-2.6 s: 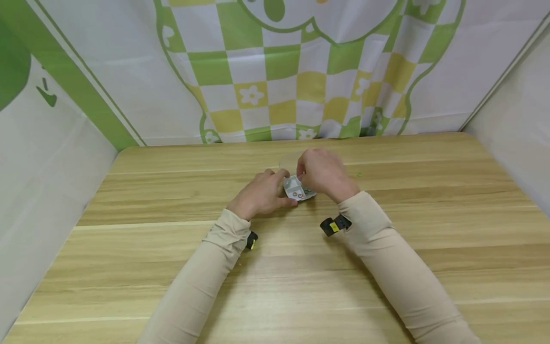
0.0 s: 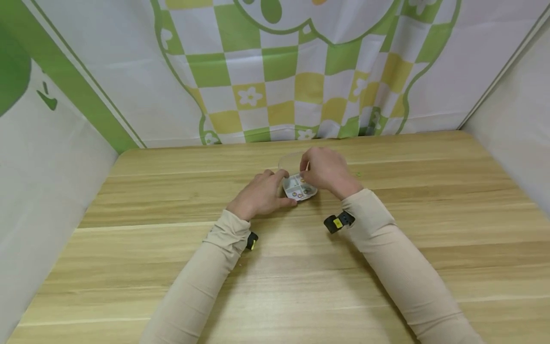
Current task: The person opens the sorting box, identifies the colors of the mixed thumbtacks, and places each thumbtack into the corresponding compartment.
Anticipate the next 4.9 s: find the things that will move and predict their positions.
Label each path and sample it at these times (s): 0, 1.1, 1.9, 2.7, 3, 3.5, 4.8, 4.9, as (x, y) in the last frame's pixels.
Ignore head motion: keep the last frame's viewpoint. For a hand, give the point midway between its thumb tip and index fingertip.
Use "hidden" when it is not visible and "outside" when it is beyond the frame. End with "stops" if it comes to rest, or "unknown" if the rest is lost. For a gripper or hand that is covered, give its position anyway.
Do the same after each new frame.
right hand: (296, 175) (329, 172) (348, 170) (352, 169) (351, 171) stops

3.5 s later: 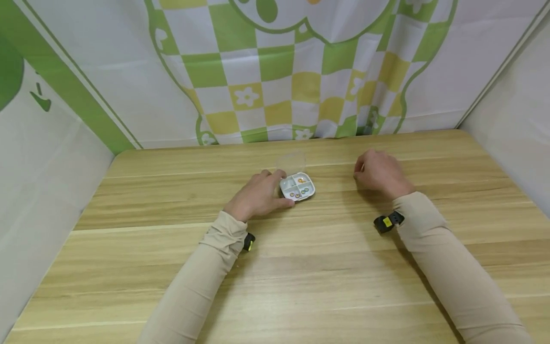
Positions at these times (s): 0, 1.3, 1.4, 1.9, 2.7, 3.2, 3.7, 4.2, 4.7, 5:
right hand: (347, 174) (349, 174) (349, 174) (351, 175) (349, 173) (346, 168) (343, 168) (331, 168) (318, 168) (311, 168)

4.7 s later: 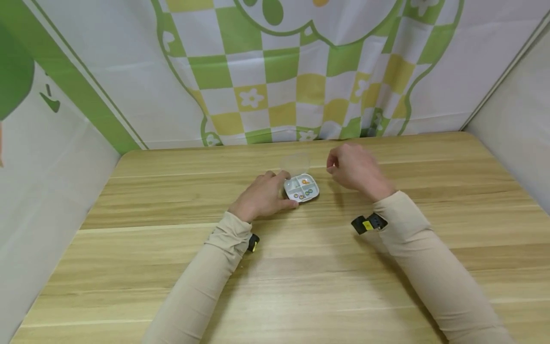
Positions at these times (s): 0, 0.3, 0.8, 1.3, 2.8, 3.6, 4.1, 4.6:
green thumbtack: (328, 171) (322, 171) (310, 172) (304, 175) (294, 186) stops
right hand: (323, 169) (315, 169) (304, 170) (298, 175) (290, 179) (305, 175) (306, 166) (297, 156)

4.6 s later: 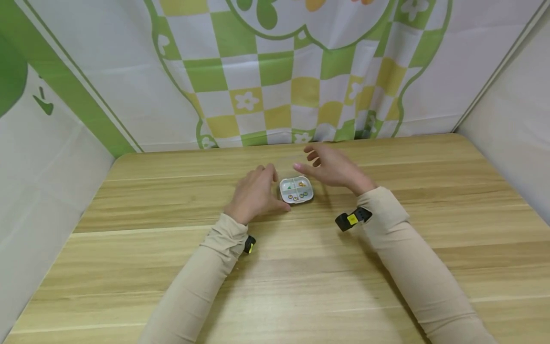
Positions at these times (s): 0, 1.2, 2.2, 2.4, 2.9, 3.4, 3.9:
left hand: (276, 195) (278, 189) (283, 186) stops
right hand: (292, 158) (287, 182) (293, 187) stops

